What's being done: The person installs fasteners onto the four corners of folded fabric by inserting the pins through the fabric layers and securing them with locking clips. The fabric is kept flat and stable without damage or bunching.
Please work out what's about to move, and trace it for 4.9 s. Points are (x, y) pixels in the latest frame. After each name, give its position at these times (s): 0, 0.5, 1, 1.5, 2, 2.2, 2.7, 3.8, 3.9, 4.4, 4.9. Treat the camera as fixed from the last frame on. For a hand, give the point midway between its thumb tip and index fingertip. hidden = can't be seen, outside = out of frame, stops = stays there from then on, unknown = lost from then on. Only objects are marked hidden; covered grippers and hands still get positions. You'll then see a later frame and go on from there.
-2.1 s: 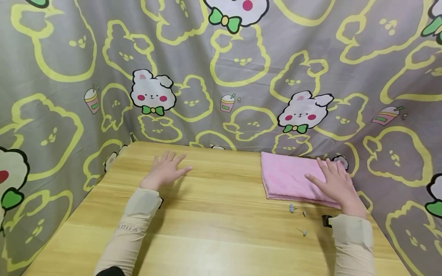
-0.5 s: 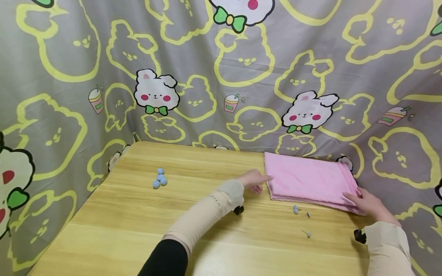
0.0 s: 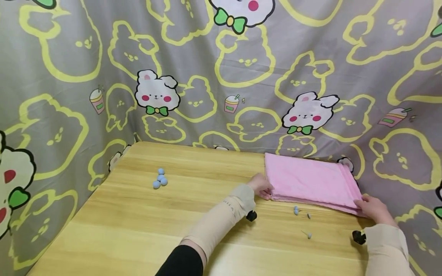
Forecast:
folded pink fabric: (310, 181) (301, 180) (278, 176) (253, 174) (236, 174) (232, 177) (228, 186) stops
left hand: (274, 191) (261, 189) (238, 185) (211, 184) (192, 187) (188, 190) (180, 198) (215, 173) (221, 174) (258, 192) (264, 208)

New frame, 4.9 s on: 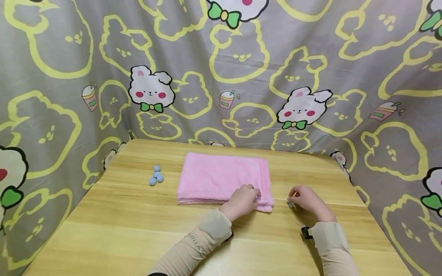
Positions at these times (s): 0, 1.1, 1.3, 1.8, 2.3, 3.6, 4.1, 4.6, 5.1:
small blue-headed pin: (291, 205) (290, 205) (290, 205) (287, 193) (270, 193) (261, 189) (262, 190) hidden hidden
left hand: (259, 202) (257, 202) (257, 201) (258, 193) (256, 183) (259, 186) (256, 188) (254, 190) (255, 194)
right hand: (290, 201) (291, 205) (292, 206) (287, 195) (270, 195) (263, 182) (262, 188) stops

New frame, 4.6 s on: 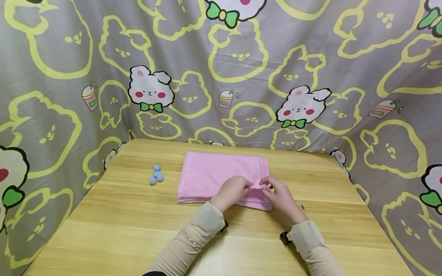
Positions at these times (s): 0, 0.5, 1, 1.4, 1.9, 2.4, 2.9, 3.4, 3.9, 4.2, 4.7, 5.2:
round blue locking cap: (160, 178) (160, 178) (160, 178) (160, 178) hidden hidden hidden (162, 176) (162, 173) (161, 162) (177, 149) (198, 150)
left hand: (253, 189) (254, 193) (254, 194) (243, 179) (191, 160) (162, 173) (162, 176) (162, 176) (162, 171) (163, 160) (178, 147) (200, 148)

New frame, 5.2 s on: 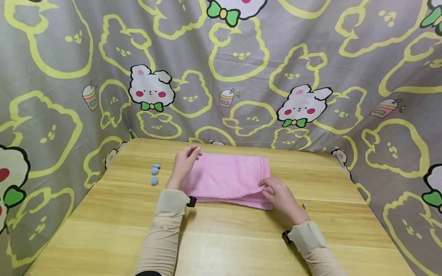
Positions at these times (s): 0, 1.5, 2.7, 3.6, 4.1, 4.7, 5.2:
round blue locking cap: (199, 150) (253, 178) (254, 179) (258, 183) (257, 182) (258, 178) (246, 168)
left hand: (200, 148) (254, 177) (255, 180) (258, 184) (259, 188) (257, 180) (241, 169)
right hand: (262, 190) (262, 191) (261, 192) (261, 191) (263, 190) (265, 184) (288, 175)

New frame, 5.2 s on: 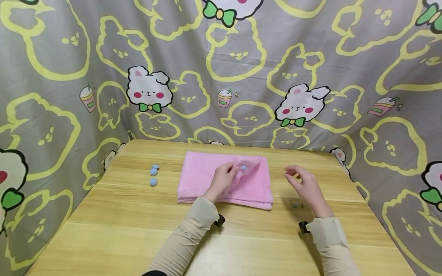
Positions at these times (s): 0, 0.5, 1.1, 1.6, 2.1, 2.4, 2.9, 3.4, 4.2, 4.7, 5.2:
small blue-headed pin: (295, 205) (295, 205) (295, 205) (295, 205) (295, 205) (295, 205) (293, 205) (292, 198) (280, 192) (267, 191) (265, 189)
round blue locking cap: (244, 168) (223, 164) stops
left hand: (239, 169) (221, 169) (212, 163) (234, 166) (256, 194) (258, 200) (255, 198) (254, 195) (251, 180) (253, 182) (256, 184)
right hand: (287, 174) (310, 171) (321, 170) (319, 175) (298, 199) (296, 206) (295, 209) (294, 201) (279, 193) (267, 192) (266, 190)

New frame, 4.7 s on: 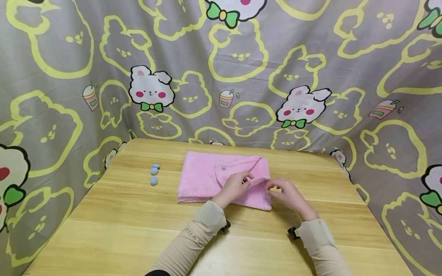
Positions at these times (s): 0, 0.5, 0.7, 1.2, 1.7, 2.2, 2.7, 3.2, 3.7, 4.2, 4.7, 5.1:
left hand: (253, 182) (256, 185) (258, 186) (258, 187) (257, 187) (257, 188) (257, 191) (256, 190) (257, 191) (250, 183) (216, 160) (184, 161)

